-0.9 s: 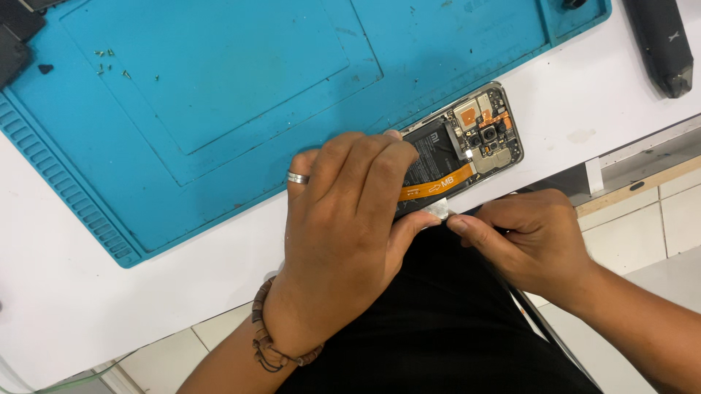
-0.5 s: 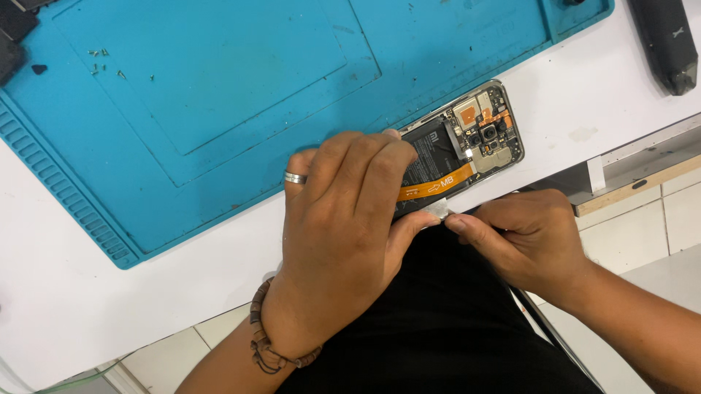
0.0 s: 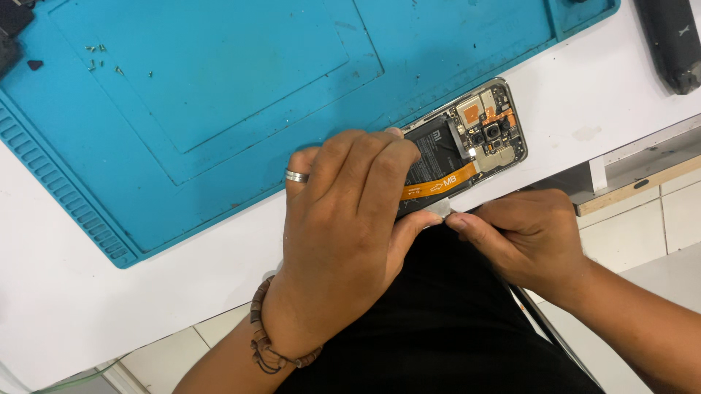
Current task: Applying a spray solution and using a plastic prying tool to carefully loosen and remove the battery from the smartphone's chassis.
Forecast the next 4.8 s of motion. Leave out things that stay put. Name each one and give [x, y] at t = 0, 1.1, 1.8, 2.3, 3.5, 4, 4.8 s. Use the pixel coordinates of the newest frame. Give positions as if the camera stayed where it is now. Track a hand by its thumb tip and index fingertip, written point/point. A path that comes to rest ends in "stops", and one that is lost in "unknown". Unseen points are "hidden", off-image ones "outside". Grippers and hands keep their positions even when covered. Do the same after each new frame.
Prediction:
opened smartphone chassis: [432, 153] [438, 162] [452, 161] [473, 168] [467, 170] [459, 173] [493, 161]
black phone battery: [421, 160] [425, 167] [434, 170] [454, 175] [451, 175] [448, 179] [469, 170]
thin gray prying tool: [450, 214] [448, 215] [448, 210] hidden [510, 209] outside hidden
left hand: [448, 206]/[413, 153] [450, 212]/[417, 141] [446, 227]/[446, 125] [487, 213]/[489, 104] [473, 208]/[480, 136] [480, 214]/[467, 142] [501, 194]/[491, 126]
right hand: [454, 219]/[484, 245] [457, 224]/[465, 230] [451, 214]/[486, 237] [458, 219]/[490, 245] [523, 224]/[539, 237] outside [506, 204]/[524, 73]

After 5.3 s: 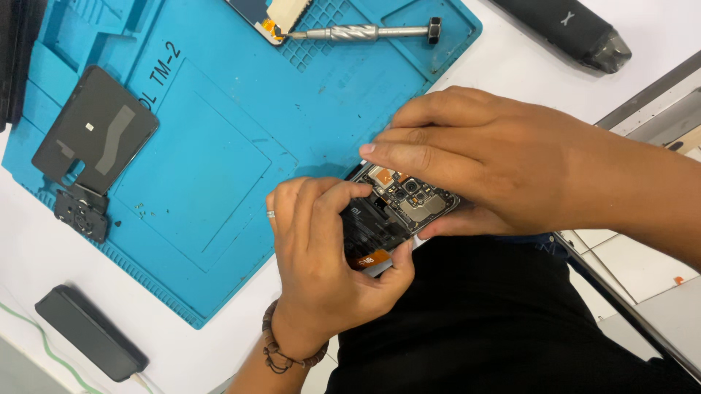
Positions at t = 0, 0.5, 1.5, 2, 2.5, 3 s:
opened smartphone chassis: [388, 210] [390, 210] [216, 191] [220, 188] [234, 185] [223, 186]
black phone battery: [364, 228] [364, 229] [192, 205] [189, 205] [174, 225] [140, 231]
left hand: [406, 233]/[363, 194] [410, 237]/[364, 200] [241, 211]/[196, 156] [240, 217]/[183, 159] [221, 236]/[165, 173] [188, 239]/[129, 179]
right hand: [420, 242]/[374, 155] [420, 238]/[378, 163] [273, 213]/[201, 132] [270, 203]/[206, 129] [287, 202]/[207, 129] [277, 205]/[199, 134]

